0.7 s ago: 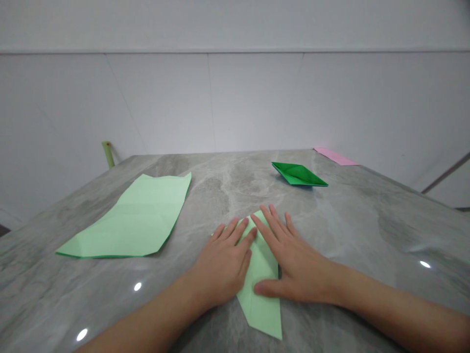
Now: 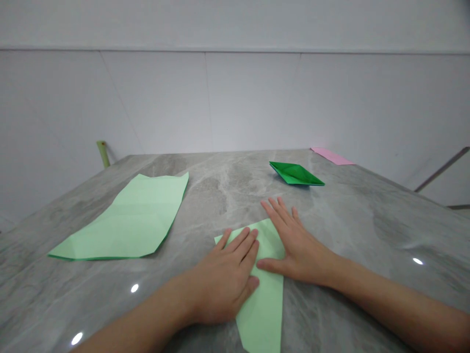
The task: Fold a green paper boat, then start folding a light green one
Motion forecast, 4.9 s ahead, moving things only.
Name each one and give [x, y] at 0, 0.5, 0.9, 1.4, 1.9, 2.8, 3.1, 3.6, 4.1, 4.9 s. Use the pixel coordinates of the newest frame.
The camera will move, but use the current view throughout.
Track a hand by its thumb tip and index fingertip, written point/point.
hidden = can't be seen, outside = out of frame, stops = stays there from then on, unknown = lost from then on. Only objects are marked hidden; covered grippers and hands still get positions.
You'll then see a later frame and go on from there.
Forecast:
light green folded paper: [260, 275] [261, 274] [259, 278] [260, 278] [252, 267] [256, 266] [256, 267] [254, 268] [253, 272] [256, 275]
left hand: [258, 278]/[261, 245] [261, 285]/[262, 246] [255, 282]/[262, 269] [256, 275]/[260, 277] [241, 245]/[241, 250] [244, 249]/[245, 247] [245, 251]/[248, 247] [240, 238]/[234, 250] [243, 254]/[251, 245] [249, 263]/[257, 254]
right hand: [258, 260]/[260, 203] [257, 248]/[263, 203] [258, 252]/[261, 209] [269, 224]/[274, 196] [282, 213]/[274, 206] [267, 250]/[261, 244] [263, 263]/[254, 246] [263, 274]/[245, 248] [264, 272]/[249, 256] [267, 271]/[252, 271]

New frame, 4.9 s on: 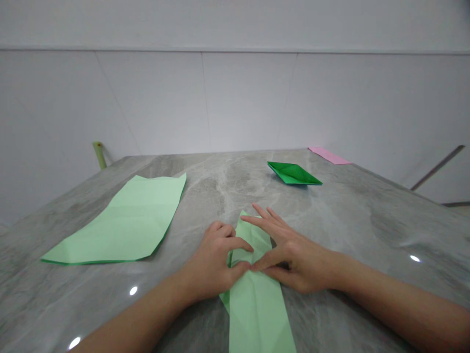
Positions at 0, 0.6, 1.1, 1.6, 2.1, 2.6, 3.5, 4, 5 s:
light green folded paper: [254, 277] [255, 275] [253, 275] [251, 277] [252, 281] [255, 284] [262, 280] [262, 283] [258, 286]
left hand: [247, 265]/[255, 256] [244, 260]/[245, 266] [244, 260]/[243, 266] [244, 258]/[241, 264] [245, 264]/[249, 269] [251, 274]/[256, 275] [245, 299]/[262, 254] [252, 300]/[262, 269] [245, 295]/[255, 299]
right hand: [265, 273]/[251, 273] [265, 274]/[254, 274] [273, 306]/[255, 309] [280, 348]/[256, 348] outside [269, 283]/[256, 284] [265, 275]/[268, 278] [266, 283]/[260, 282] [268, 294]/[257, 288]

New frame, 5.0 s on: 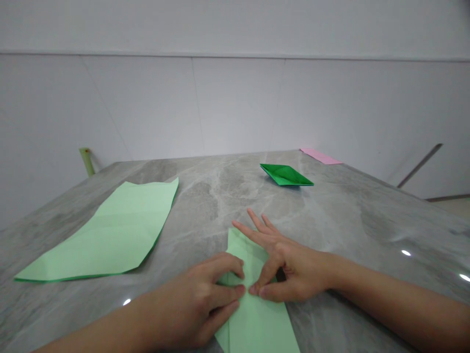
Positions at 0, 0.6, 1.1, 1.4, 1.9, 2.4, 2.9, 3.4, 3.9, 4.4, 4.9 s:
light green folded paper: [252, 293] [252, 309] [256, 305] [254, 294] [257, 289] [255, 292] [255, 292] [255, 285] [253, 292] stops
left hand: [238, 304]/[249, 308] [237, 326]/[240, 339] [237, 328]/[242, 340] [236, 304]/[244, 305] [236, 316]/[248, 285] [235, 314]/[249, 283] [235, 312]/[250, 282] [229, 324]/[254, 275] outside/[254, 279] outside/[250, 281] outside/[251, 282]
right hand: [261, 301]/[251, 296] [263, 302]/[251, 298] [253, 260]/[254, 263] [253, 241]/[252, 245] [256, 256]/[255, 263] [268, 288]/[262, 294] [276, 322]/[271, 325] outside [281, 340]/[258, 343] [261, 273]/[256, 274] [255, 232]/[250, 229]

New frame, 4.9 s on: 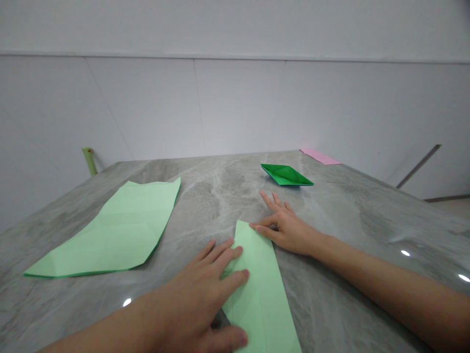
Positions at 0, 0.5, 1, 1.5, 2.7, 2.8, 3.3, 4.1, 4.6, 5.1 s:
light green folded paper: [258, 288] [256, 281] [255, 279] [244, 219] [259, 292] [260, 291] [260, 285] [258, 282] [259, 283] [251, 285]
left hand: [241, 347]/[253, 277] [234, 292]/[248, 267] [236, 293]/[246, 265] [184, 255]/[204, 215] [240, 295]/[242, 296] [240, 294]/[245, 294] [239, 297]/[255, 260] [240, 301]/[249, 253] [240, 301]/[250, 253] [237, 292]/[244, 264]
right hand: [256, 230]/[251, 228] [278, 229]/[251, 217] [265, 245]/[250, 251] [271, 222]/[264, 230] [256, 285]/[234, 248] [254, 273]/[237, 240] [256, 237]/[247, 219] [260, 308]/[247, 220] [262, 281]/[253, 213] [265, 228]/[262, 223]

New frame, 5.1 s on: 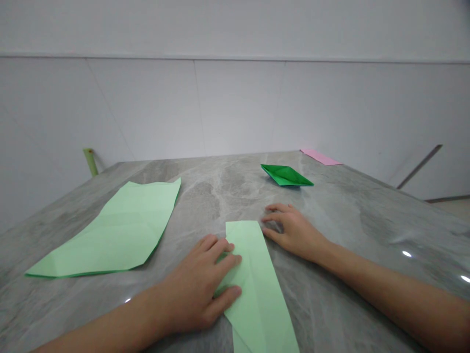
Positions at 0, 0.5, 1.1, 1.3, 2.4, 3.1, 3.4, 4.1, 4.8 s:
light green folded paper: [251, 285] [253, 285] [244, 285] [243, 285] [243, 283] [244, 284] [248, 273] stops
left hand: [237, 293]/[244, 264] [237, 295]/[244, 263] [240, 304]/[244, 278] [237, 305]/[245, 274] [242, 299]/[241, 251] [246, 283]/[240, 247] [247, 247]/[249, 236] [248, 244]/[252, 224] [247, 244]/[252, 223]
right hand: [265, 229]/[262, 224] [258, 238]/[253, 241] [251, 267]/[238, 241] [250, 269]/[237, 241] [251, 271]/[238, 241] [254, 264]/[243, 257] [251, 250]/[248, 251] [258, 267]/[262, 268] [275, 339]/[275, 339]

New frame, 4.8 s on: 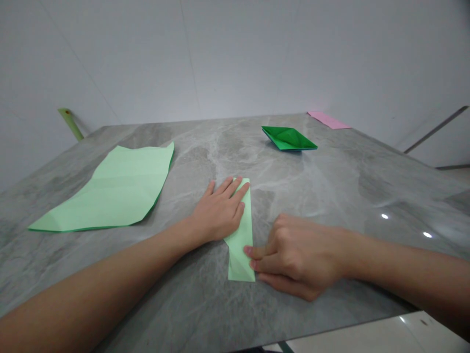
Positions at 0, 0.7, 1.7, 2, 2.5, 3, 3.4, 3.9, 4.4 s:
left hand: [242, 203]/[248, 185] [245, 210]/[249, 188] [244, 216]/[242, 189] [250, 223]/[244, 192] [251, 226]/[245, 190] [250, 224]/[246, 191] [248, 218]/[246, 191] stops
right hand: [263, 276]/[263, 276] [270, 310]/[255, 308] [260, 228]/[255, 231] [256, 212]/[249, 213] [251, 190]/[246, 192] [255, 190]/[245, 185] [257, 209]/[250, 208] [265, 249]/[263, 246] [275, 308]/[268, 302]

